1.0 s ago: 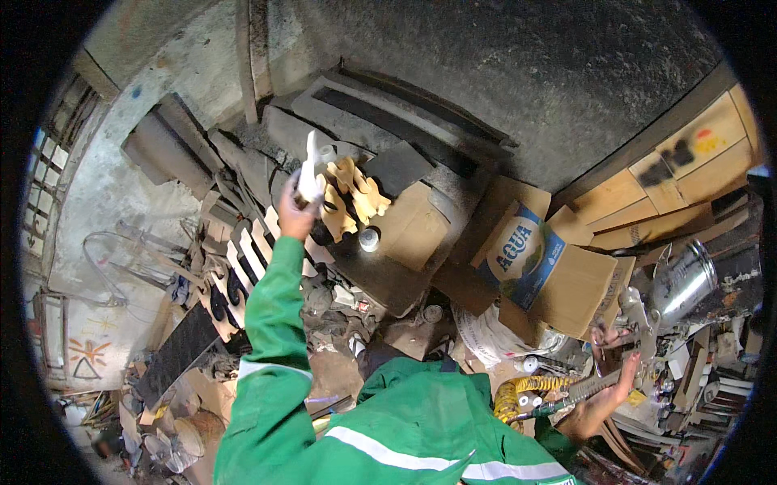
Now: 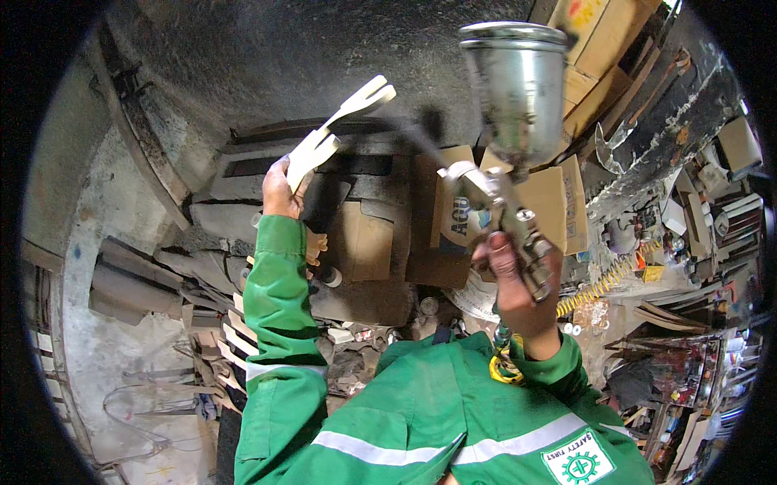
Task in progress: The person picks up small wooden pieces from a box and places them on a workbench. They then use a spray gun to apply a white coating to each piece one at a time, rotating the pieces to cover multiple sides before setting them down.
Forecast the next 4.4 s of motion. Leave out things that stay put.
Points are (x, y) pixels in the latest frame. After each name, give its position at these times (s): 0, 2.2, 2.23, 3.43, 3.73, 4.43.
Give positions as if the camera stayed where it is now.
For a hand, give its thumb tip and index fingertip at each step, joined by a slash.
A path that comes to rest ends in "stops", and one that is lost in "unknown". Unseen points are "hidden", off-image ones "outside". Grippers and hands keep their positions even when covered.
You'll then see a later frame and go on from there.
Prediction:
metal spray gun with paint cup: (505, 179) (532, 211) (528, 215) (528, 168) (471, 179) (480, 194)
pale pronged wooden cutout piece: (325, 132) (311, 178) (312, 178) (335, 187) (414, 195) (253, 162)
left hand: (286, 157)/(298, 150) (290, 198)/(284, 195) (290, 197)/(284, 194) (320, 231)/(312, 218) (421, 267)/(414, 246) (244, 203)/(244, 184)
right hand: (491, 237)/(488, 238) (529, 309)/(532, 265) (527, 314)/(528, 271) (505, 214)/(499, 208) (449, 240)/(451, 219) (493, 238)/(467, 239)

